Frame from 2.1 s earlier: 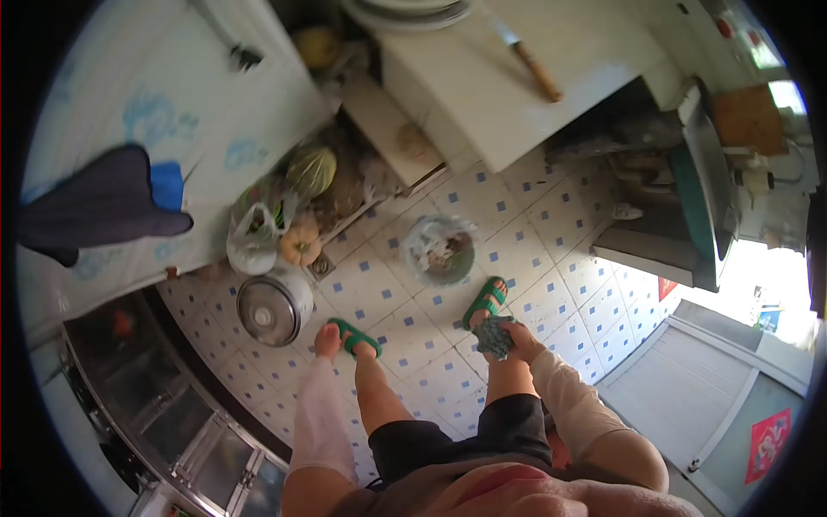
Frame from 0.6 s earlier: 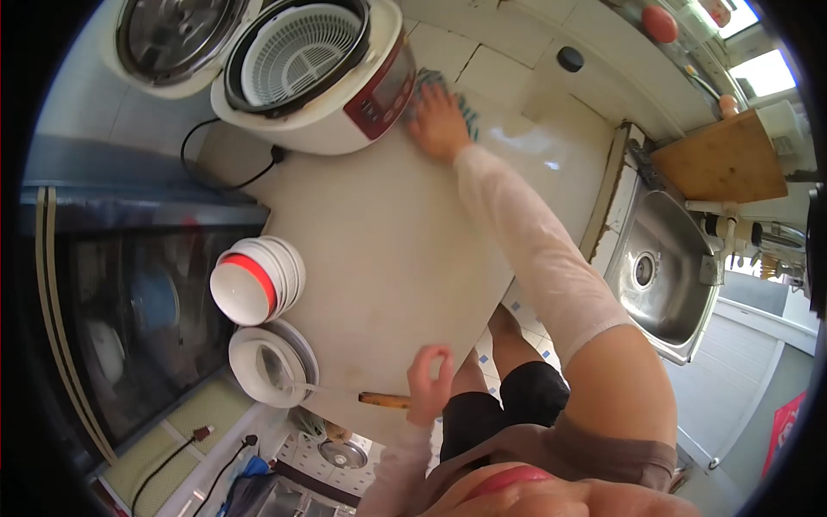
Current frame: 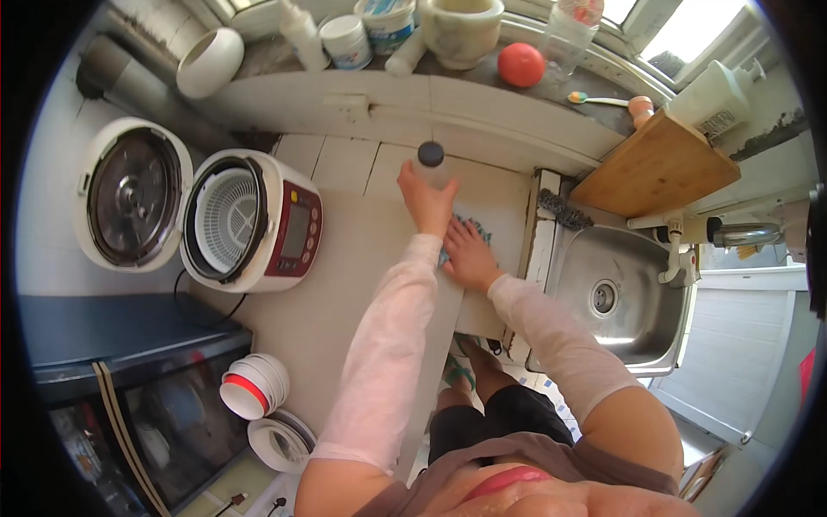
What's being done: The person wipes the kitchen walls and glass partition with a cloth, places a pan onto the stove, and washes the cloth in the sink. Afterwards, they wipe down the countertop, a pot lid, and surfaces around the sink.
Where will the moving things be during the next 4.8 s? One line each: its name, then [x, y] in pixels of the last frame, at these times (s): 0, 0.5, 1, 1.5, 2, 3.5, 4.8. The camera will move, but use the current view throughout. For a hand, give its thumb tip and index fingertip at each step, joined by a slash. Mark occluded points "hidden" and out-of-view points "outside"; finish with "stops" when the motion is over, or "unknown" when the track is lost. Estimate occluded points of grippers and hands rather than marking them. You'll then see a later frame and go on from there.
blue-green striped cloth: [468, 239] [449, 235] [447, 233] [368, 220] [404, 169] [294, 154] [483, 186]
clear bottle with dark cap: [430, 172] [229, 57] [257, 27] hidden hidden hidden [272, 48]
left hand: [456, 178]/[407, 156] [243, 50]/[200, 56] [264, 33]/[237, 24] [240, 70]/[218, 62] [272, 380]/[272, 374] [367, 356]/[331, 326] [370, 363]/[336, 331]
right hand: [449, 261]/[436, 229] [447, 260]/[438, 227] [450, 259]/[437, 227] [347, 247]/[335, 221] [403, 183]/[401, 163] [278, 175]/[272, 171] [483, 191]/[491, 169]

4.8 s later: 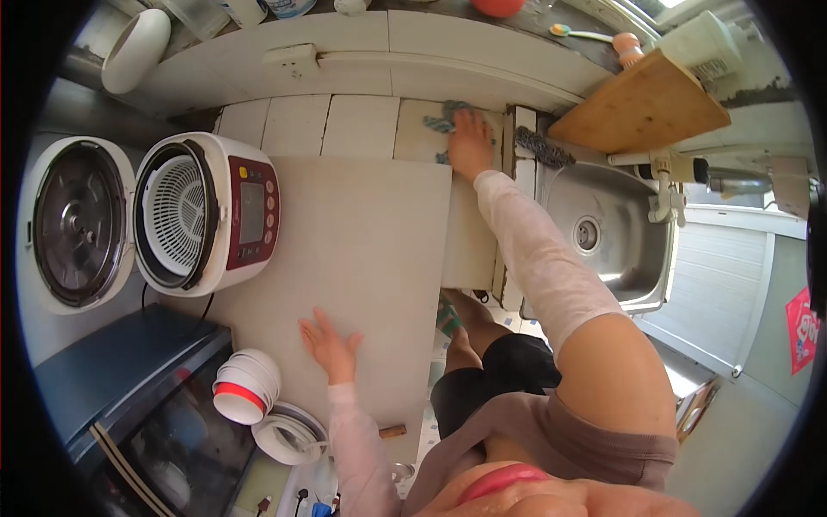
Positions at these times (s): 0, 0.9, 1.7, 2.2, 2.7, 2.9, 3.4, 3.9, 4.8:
blue-green striped cloth: [452, 128] [458, 152] [479, 243] [463, 185] [439, 285] [421, 261] [451, 367] [550, 206] [544, 231]
steel wool scourer: [543, 147] [543, 147] [543, 147] [543, 147] [543, 147] [543, 147] [543, 147] [543, 147] [606, 101]
left hand: [357, 336]/[315, 310] [356, 332]/[314, 311] [357, 333]/[315, 312] [357, 332]/[315, 313] [357, 332]/[316, 312] [357, 331]/[316, 312] [358, 355]/[347, 340] [550, 223]/[556, 203] [652, 125]/[643, 105]
right hand: [453, 133]/[459, 109] [461, 169]/[451, 147] [474, 267]/[470, 259] [464, 217]/[453, 197] [447, 283]/[437, 270] [423, 294]/[416, 281] [472, 364]/[453, 363] [535, 244]/[529, 225] [554, 266]/[545, 247]

